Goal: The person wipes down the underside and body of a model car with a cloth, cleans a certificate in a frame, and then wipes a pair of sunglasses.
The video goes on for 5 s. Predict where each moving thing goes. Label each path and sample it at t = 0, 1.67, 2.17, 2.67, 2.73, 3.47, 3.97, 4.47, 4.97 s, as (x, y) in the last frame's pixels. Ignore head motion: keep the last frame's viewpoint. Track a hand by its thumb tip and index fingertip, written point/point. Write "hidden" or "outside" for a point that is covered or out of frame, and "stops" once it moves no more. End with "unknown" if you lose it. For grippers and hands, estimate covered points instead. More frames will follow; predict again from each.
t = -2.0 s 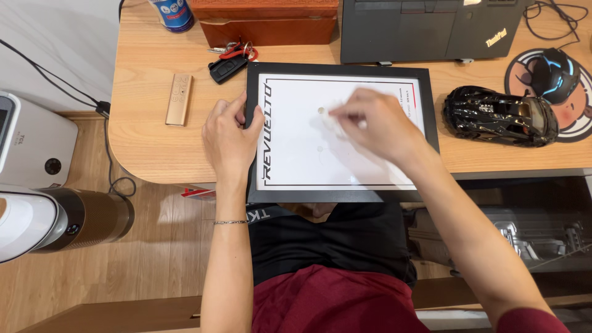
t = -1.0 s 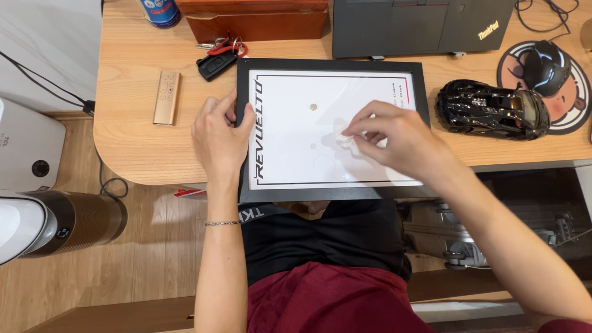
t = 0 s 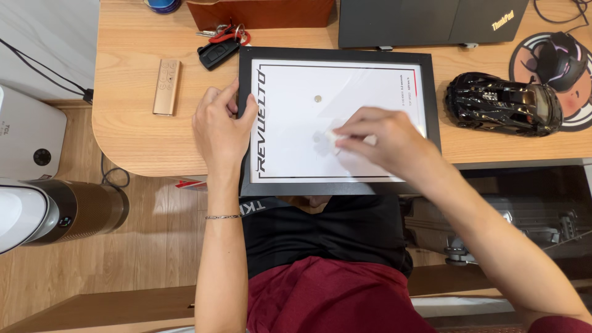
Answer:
small crumpled white wipe: (337, 138) (315, 145) (315, 145) (300, 141) (299, 143) (359, 72) (328, 97) (299, 113) (277, 117)
large white tissue sheet: hidden outside (223, 12) (176, 74) (172, 82) (189, 126) (236, 139) (238, 142) (242, 148)
left hand: (252, 98)/(238, 80) (238, 53)/outside (160, 2)/outside (124, 92)/(142, 67) (122, 98)/(143, 70) (143, 109)/(134, 84) (190, 103)/(205, 101) (195, 106)/(210, 107) (200, 108)/(213, 105)

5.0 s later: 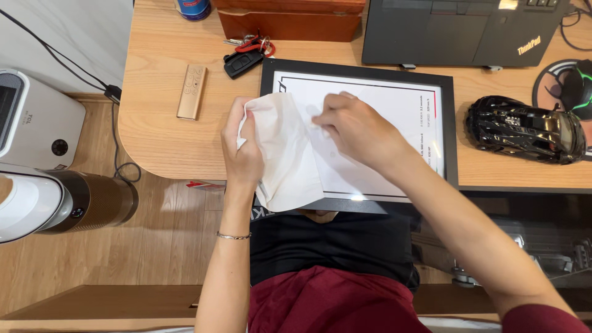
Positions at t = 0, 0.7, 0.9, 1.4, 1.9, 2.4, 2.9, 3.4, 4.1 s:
small crumpled white wipe: (315, 121) (308, 94) (344, 99) (337, 95) hidden hidden hidden hidden (326, 158)
left hand: (248, 110)/(260, 107) (266, 111)/(274, 106) (267, 115)/(277, 108) (269, 113)/(275, 107) (265, 113)/(275, 107) (264, 119)/(274, 110) (269, 121)/(276, 108) stops
right hand: (325, 120)/(317, 115) (317, 93)/(309, 89) (352, 101)/(342, 97) (351, 101)/(341, 96) (326, 131)/(317, 120) (347, 150)/(340, 140) (343, 141)/(333, 135) (320, 117)/(309, 110) (344, 166)/(328, 159)

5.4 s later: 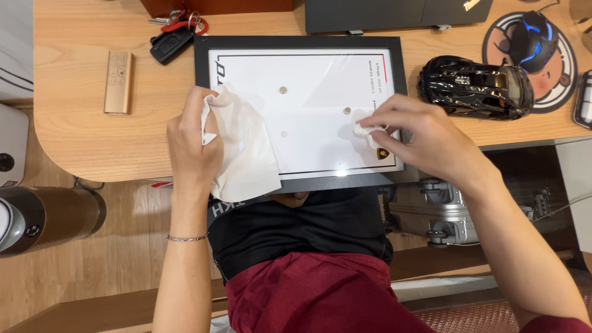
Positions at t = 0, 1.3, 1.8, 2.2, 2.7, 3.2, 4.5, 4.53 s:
small crumpled white wipe: (364, 130) (333, 171) (325, 172) (305, 157) (306, 120) (227, 155) stops
large white tissue sheet: (242, 143) (239, 140) (233, 143) (231, 142) (234, 147) (227, 168) (237, 156) (237, 157)
left hand: (206, 112)/(215, 99) (206, 114)/(214, 98) (202, 113)/(208, 99) (188, 112)/(202, 102) (177, 115)/(193, 108) (179, 127)/(200, 113) (220, 158)/(189, 114) (220, 158)/(188, 114)
right hand: (372, 139)/(359, 126) (342, 177)/(320, 170) (336, 170)/(314, 172) (316, 161)/(304, 156) (311, 129)/(300, 116) (236, 161)/(222, 149) (313, 119)/(320, 116) (312, 120)/(319, 117)

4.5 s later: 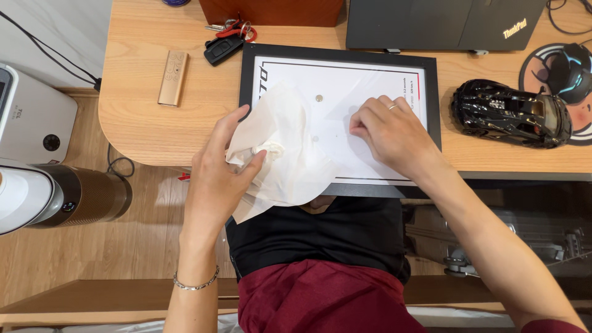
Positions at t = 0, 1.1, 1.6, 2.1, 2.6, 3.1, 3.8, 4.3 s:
large white tissue sheet: (280, 153) (277, 152) (273, 161) (272, 172) (272, 160) stops
left hand: (265, 151)/(246, 108) (258, 149)/(229, 102) (251, 145)/(226, 105) (252, 150)/(227, 113) (244, 141)/(224, 110) (242, 139)/(220, 107) (241, 138)/(220, 112) (240, 139)/(221, 111)
right hand: (352, 130)/(358, 128) (362, 129)/(373, 123) (320, 146)/(322, 135) (269, 150)/(256, 142) (376, 142)/(367, 129) (379, 139)/(365, 132) (362, 143)/(364, 128) (351, 136)/(354, 131)

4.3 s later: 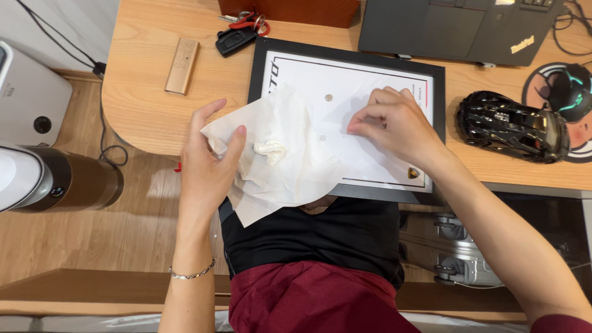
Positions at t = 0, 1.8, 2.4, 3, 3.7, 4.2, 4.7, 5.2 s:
small crumpled white wipe: (271, 151) (275, 135) hidden hidden hidden hidden hidden hidden
large white tissue sheet: (274, 155) (279, 141) (298, 153) (335, 156) (342, 133) (338, 117) (341, 108) (345, 113)
left hand: (242, 132)/(224, 104) (224, 107)/(233, 85) (276, 158)/(284, 121) (316, 181)/(318, 161) (320, 156)/(327, 123) (322, 146)/(327, 113) (339, 140)/(336, 106) (339, 155)/(338, 114)
right hand: (350, 133)/(352, 129) (297, 38)/(300, 16) (312, 139)/(309, 125) (393, 178)/(380, 173) (349, 161)/(362, 132) (347, 161)/(361, 128) (345, 147)/(359, 115) (341, 124)/(357, 98)

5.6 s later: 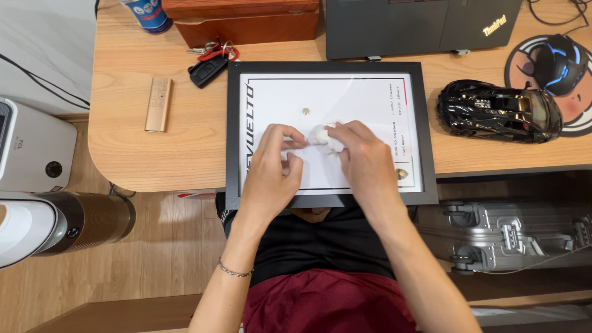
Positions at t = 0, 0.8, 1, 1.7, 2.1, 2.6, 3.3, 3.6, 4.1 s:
large white tissue sheet: (326, 138) (308, 125) (323, 141) (327, 143) (332, 105) (345, 186) (375, 145) (372, 145) (369, 137)
left hand: (297, 158)/(301, 138) (325, 181)/(281, 115) (326, 182)/(280, 115) (327, 183)/(282, 113) (323, 179)/(308, 119) (320, 186)/(310, 118) (323, 193)/(325, 163) (335, 202)/(340, 189) (337, 198)/(329, 196)
right hand: (344, 145)/(330, 127) (326, 146)/(317, 125) (346, 152)/(330, 138) (334, 153)/(330, 146) (335, 117)/(337, 110) (357, 190)/(349, 182) (369, 152)/(363, 132) (367, 151)/(364, 130) (378, 140)/(377, 106)

